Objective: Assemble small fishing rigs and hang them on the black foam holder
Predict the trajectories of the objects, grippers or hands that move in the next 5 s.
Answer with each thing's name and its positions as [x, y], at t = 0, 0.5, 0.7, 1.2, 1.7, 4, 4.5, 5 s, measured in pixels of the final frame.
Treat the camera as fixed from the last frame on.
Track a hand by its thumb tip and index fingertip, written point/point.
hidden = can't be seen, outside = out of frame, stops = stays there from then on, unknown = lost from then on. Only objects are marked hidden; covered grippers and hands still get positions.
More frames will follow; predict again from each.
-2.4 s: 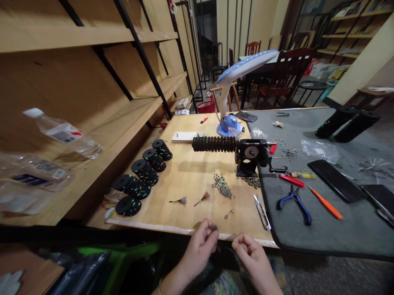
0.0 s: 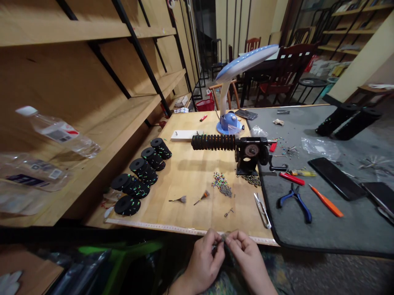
bundle of clear rig sleeves on wires: [220, 238] [219, 237] [219, 237] [222, 236] [223, 236] [211, 226] stops
left hand: [221, 244]/[222, 249] [222, 245]/[224, 249] [223, 243]/[223, 248] [230, 254]/[226, 241] [225, 240]/[226, 246] [223, 223]/[218, 230] stops

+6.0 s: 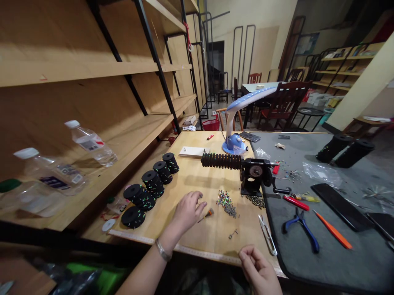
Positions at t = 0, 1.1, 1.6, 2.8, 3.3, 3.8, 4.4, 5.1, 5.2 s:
bundle of grey stoppers on wires: hidden [198, 232] [222, 254] [217, 252] [217, 253] [218, 255] [222, 260] [219, 261] [219, 259]
thin fishing line rig: hidden [226, 254] [230, 259] [230, 259] [228, 261] [228, 261] [229, 260] stops
left hand: [204, 203]/[204, 199] [199, 236]/[198, 240] [231, 261]/[225, 265] [230, 253]/[225, 261] [229, 255]/[224, 262] [226, 256]/[224, 264] [228, 262]/[227, 270] [233, 264]/[229, 268] [233, 264]/[229, 268]
right hand: [241, 251]/[240, 260] [231, 254]/[228, 264] [233, 256]/[232, 265] [233, 257]/[233, 270] [231, 259]/[232, 275] [231, 259]/[232, 276] [233, 256]/[229, 265] [237, 252]/[236, 265] [236, 253]/[235, 266]

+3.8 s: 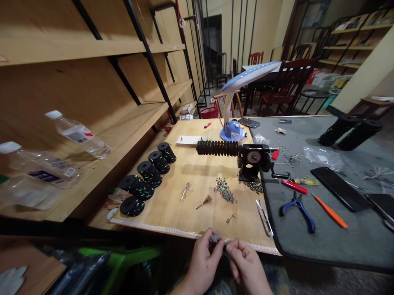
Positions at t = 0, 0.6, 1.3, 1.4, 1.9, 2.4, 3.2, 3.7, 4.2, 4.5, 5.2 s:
bundle of grey stoppers on wires: [215, 238] [219, 243] [217, 243] [216, 242] [207, 246] [173, 227] [191, 235] [185, 212] stops
silver thread snips: [265, 218] [265, 218] [265, 218] [265, 218] [265, 218] [265, 218] [265, 218] [265, 218] [265, 218] [265, 218] [259, 210]
thin fishing line rig: [226, 243] [226, 242] [230, 242] [229, 242] [222, 247] hidden hidden [227, 231] [230, 233] [238, 225] [229, 230]
left hand: [224, 239]/[221, 246] [226, 244]/[225, 251] [230, 246]/[226, 249] [230, 246]/[226, 250] [221, 250]/[219, 255] [189, 232]/[187, 235] [208, 233]/[207, 238] [187, 215]/[188, 214] [238, 239]/[235, 238] [239, 240]/[234, 248] [234, 235]/[228, 244]
right hand: [228, 241]/[229, 255] [230, 239]/[227, 246] [234, 235]/[233, 246] [233, 236]/[233, 248] [222, 251]/[224, 264] [227, 224]/[227, 231] [214, 247]/[209, 229] [227, 230]/[228, 237] [233, 230]/[230, 232] [254, 227]/[249, 229] [267, 218]/[264, 218]

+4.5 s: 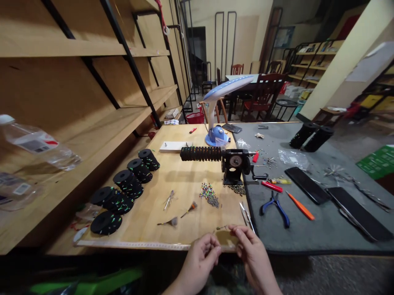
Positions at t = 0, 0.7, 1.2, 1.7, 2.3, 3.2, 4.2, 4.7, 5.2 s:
silver thread snips: [246, 217] [242, 212] [236, 257] [240, 259] [257, 285] [239, 214] stops
thin fishing line rig: [222, 229] [213, 235] [214, 236] [222, 246] [237, 267] hidden hidden hidden hidden
left hand: [223, 244]/[218, 253] [217, 240]/[212, 249] [216, 236]/[213, 247] [225, 249]/[221, 259] [236, 267]/[236, 277] [203, 228]/[202, 231] [196, 222]/[195, 226] [196, 220]/[195, 224] [196, 227]/[195, 232]
right hand: [236, 229]/[233, 231] [249, 218]/[247, 218] [238, 245]/[228, 264] [240, 248]/[231, 266] [256, 272]/[248, 293] [242, 230]/[233, 219] [244, 240]/[233, 227] [225, 256]/[211, 239] [218, 246]/[209, 231]

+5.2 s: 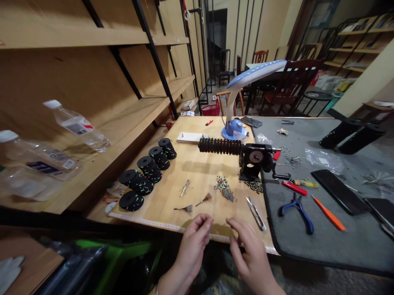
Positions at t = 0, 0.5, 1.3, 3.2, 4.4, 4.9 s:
thin fishing line rig: hidden [210, 225] [228, 234] hidden hidden hidden
left hand: [213, 219]/[211, 223] [210, 222]/[210, 228] [177, 200]/[175, 202] [206, 291]/[214, 294] [186, 262]/[189, 255] [186, 267]/[190, 249]
right hand: [234, 240]/[225, 225] [208, 228]/[208, 231] [233, 235]/[232, 242] [203, 234]/[203, 242] [195, 229]/[190, 232] [198, 230]/[198, 235]

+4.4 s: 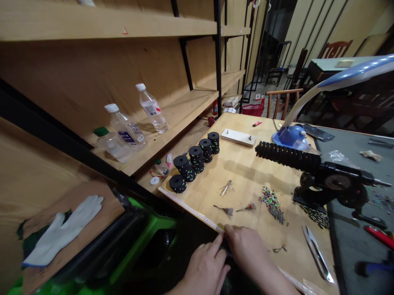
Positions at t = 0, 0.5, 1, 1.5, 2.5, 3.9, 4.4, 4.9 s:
left hand: [222, 268]/[225, 261] [221, 273]/[225, 255] [219, 273]/[224, 254] [221, 272]/[224, 256] [223, 270]/[223, 255] [269, 256]/[265, 265] [268, 254]/[264, 263] [272, 258]/[268, 268]
right hand: [234, 237]/[228, 237] [237, 239]/[236, 245] [266, 259]/[265, 269] [277, 264]/[273, 270] [268, 259]/[265, 265] [287, 272]/[287, 278] [285, 270]/[288, 278] [282, 266]/[282, 275]

